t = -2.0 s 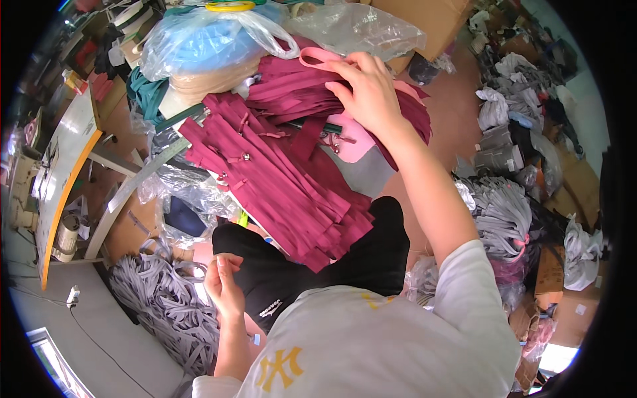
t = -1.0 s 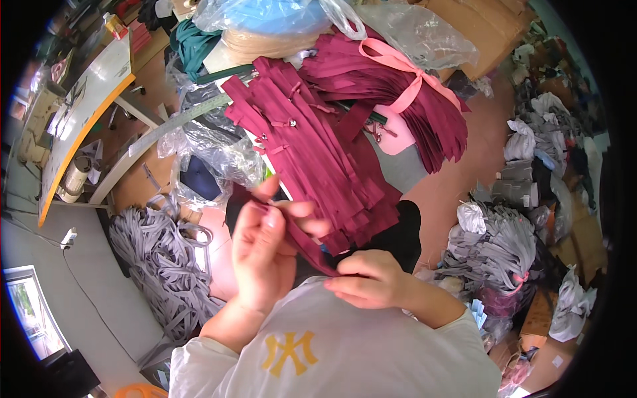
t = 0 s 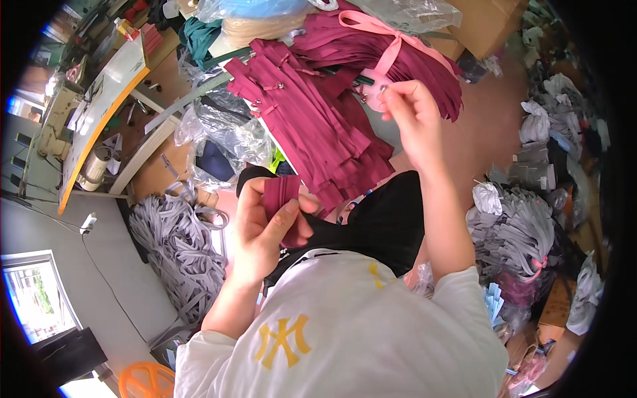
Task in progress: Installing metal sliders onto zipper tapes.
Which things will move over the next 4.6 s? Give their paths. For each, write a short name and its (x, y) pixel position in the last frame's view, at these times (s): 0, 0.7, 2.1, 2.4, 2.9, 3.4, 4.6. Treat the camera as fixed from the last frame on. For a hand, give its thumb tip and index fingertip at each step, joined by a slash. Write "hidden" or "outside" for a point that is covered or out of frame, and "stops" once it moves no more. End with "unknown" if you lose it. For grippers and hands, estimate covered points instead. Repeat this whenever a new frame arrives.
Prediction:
maroon zipper tape: (283, 204) (296, 202) (313, 195) (313, 209) (319, 199) (326, 232) (327, 197)
metal slider with maroon pull cord: (382, 90) (349, 175) hidden hidden hidden hidden hidden
left hand: (290, 202)/(285, 191) (318, 198)/(324, 196) (320, 182)/(319, 174) (325, 186)/(326, 178) (332, 178)/(324, 155) (327, 184)/(339, 166) (261, 249)/(256, 240)
right hand: (392, 93)/(392, 92) (362, 180)/(351, 166) (348, 178)/(349, 172) (345, 181)/(349, 174) (353, 164)/(350, 160) (360, 154)/(352, 140) (326, 195)/(325, 191)

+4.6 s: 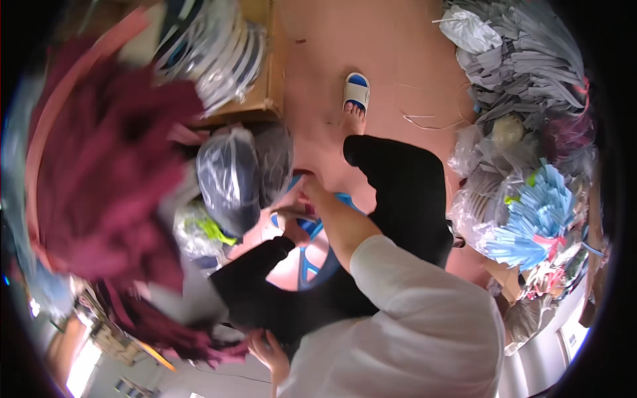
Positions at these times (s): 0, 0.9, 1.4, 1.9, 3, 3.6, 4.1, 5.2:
maroon zipper tape: (302, 183) (305, 187) (313, 153) (302, 388) outside (242, 393) (244, 390) outside
left hand: (267, 333)/(259, 330) (274, 312)/(268, 309) (303, 237)/(336, 216) (298, 395)/(326, 379) outside (222, 390)/(228, 384) (227, 387)/(229, 381) outside
right hand: (299, 183)/(294, 179) (314, 179)/(310, 177) (353, 192)/(343, 157) (399, 344)/(384, 347) outside outside/(238, 395) outside/(258, 397) outside

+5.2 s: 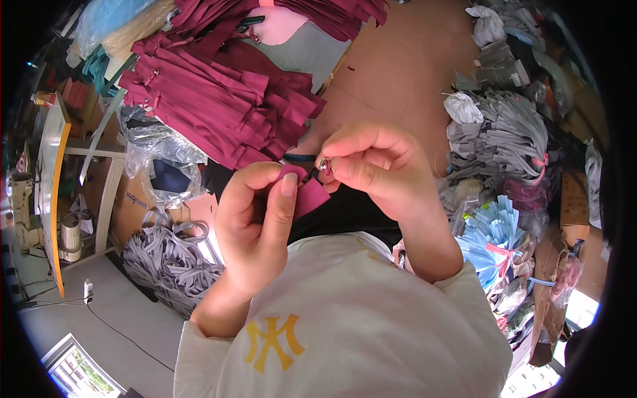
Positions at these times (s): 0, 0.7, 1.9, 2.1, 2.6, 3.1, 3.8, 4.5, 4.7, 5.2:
maroon zipper tape: (307, 194) (312, 191) (315, 193) (316, 194) (316, 203) (297, 192) (296, 192) (288, 195) (289, 194) (288, 211)
metal slider with maroon pull cord: (324, 165) (325, 176) (324, 175) (323, 176) (321, 182) (299, 164) (280, 163) (275, 169) (278, 170) (275, 165)
left hand: (288, 185)/(285, 173) (298, 184)/(286, 179) (298, 186)/(294, 180) (299, 188)/(294, 181) (299, 192)/(295, 186) (282, 185)/(278, 173) (280, 187)/(269, 152) (254, 185)/(256, 154) (257, 186)/(258, 155) (266, 185)/(256, 156)
right hand: (345, 166)/(330, 149) (345, 179)/(330, 162) (345, 164)/(328, 162) (343, 165)/(327, 162) (336, 172)/(319, 143) (330, 166)/(324, 128) (304, 184)/(298, 167) (302, 188)/(303, 181) (303, 189)/(305, 182) (300, 230)/(307, 223)

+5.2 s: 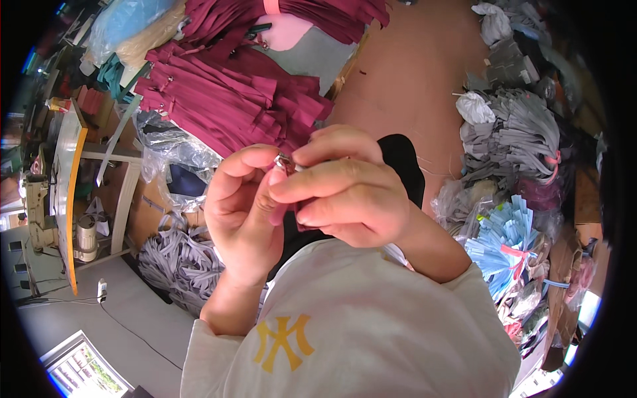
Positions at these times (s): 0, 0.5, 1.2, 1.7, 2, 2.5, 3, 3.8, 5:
maroon zipper tape: (294, 204) (285, 197) (304, 184) (298, 197) (295, 190) (308, 205) (300, 195) (311, 201) (315, 213)
metal slider with maroon pull cord: (282, 161) (272, 182) (286, 189) (290, 193) (288, 194) (302, 218) (307, 219) (313, 224) (293, 213)
left hand: (274, 181)/(264, 153) (269, 194)/(259, 173) (277, 198)/(276, 175) (283, 199)/(283, 177) (281, 196)/(280, 173) (293, 217)/(288, 210) (297, 220)/(294, 218) (303, 223)/(296, 223) (293, 223)/(277, 218)
right hand: (306, 223)/(311, 214) (303, 195)/(306, 180) (310, 195)/(316, 186) (308, 193)/(310, 185) (302, 188)/(308, 179) (318, 204)/(318, 196) (328, 206)/(324, 196) (330, 210)/(327, 203) (329, 209)/(329, 208)

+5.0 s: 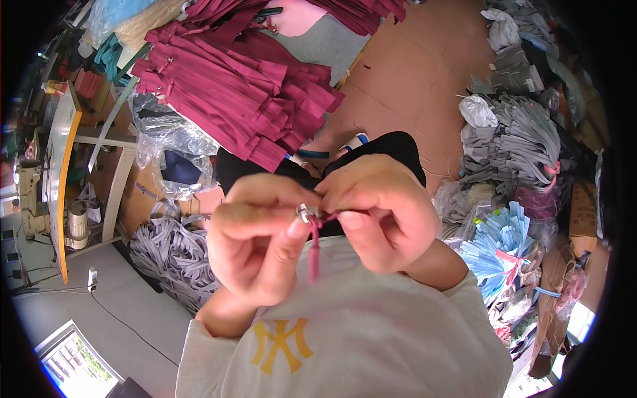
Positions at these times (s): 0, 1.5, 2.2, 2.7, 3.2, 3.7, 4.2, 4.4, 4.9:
maroon zipper tape: (328, 214) (300, 194) (303, 197) (302, 194) (302, 199) (305, 177) (309, 215) (309, 214) (315, 210)
metal slider with maroon pull cord: (305, 213) (316, 175) (279, 166) (292, 172) (298, 178) (306, 202) (321, 256) (324, 259) (329, 255)
left hand: (303, 224)/(286, 218) (307, 204)/(298, 166) (273, 181)/(267, 157) (285, 186)/(278, 165) (291, 185)/(284, 170) (302, 200)/(296, 192) (305, 261)/(289, 262) (313, 263)/(301, 269) (323, 263)/(319, 261)
right hand: (342, 210)/(344, 210) (333, 182)/(330, 160) (324, 191)/(325, 176) (321, 184)/(348, 169) (321, 191)/(353, 172) (328, 207)/(344, 174) (328, 242)/(341, 222) (337, 246)/(345, 235) (334, 232)/(344, 233)

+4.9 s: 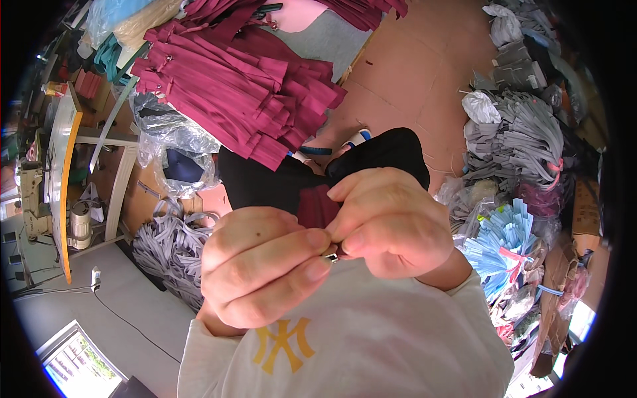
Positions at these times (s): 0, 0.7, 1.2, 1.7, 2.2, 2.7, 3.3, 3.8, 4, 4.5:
maroon zipper tape: (317, 209) (319, 230) (313, 216) (322, 189) (329, 182) (325, 180) (318, 172) stops
metal slider with maroon pull cord: (331, 255) (330, 261) (325, 247) (327, 227) (326, 227) (328, 222) (317, 192) (317, 190) (318, 194) (312, 187)
left hand: (326, 263)/(321, 262) (313, 257)/(318, 280) (309, 248)/(321, 260) (321, 240)/(316, 230) (308, 262)/(289, 189) (319, 235)/(313, 220) (309, 215)/(296, 197) (312, 213)/(301, 193) (318, 214)/(313, 207) (303, 211)/(293, 191)
right hand: (337, 231)/(346, 233) (338, 246)/(348, 248) (334, 233)/(335, 222) (334, 232)/(344, 214) (332, 229)/(345, 215) (338, 222)/(347, 212) (342, 202)/(336, 187) (336, 201)/(337, 189) (333, 197)/(341, 193) (336, 198)/(331, 181)

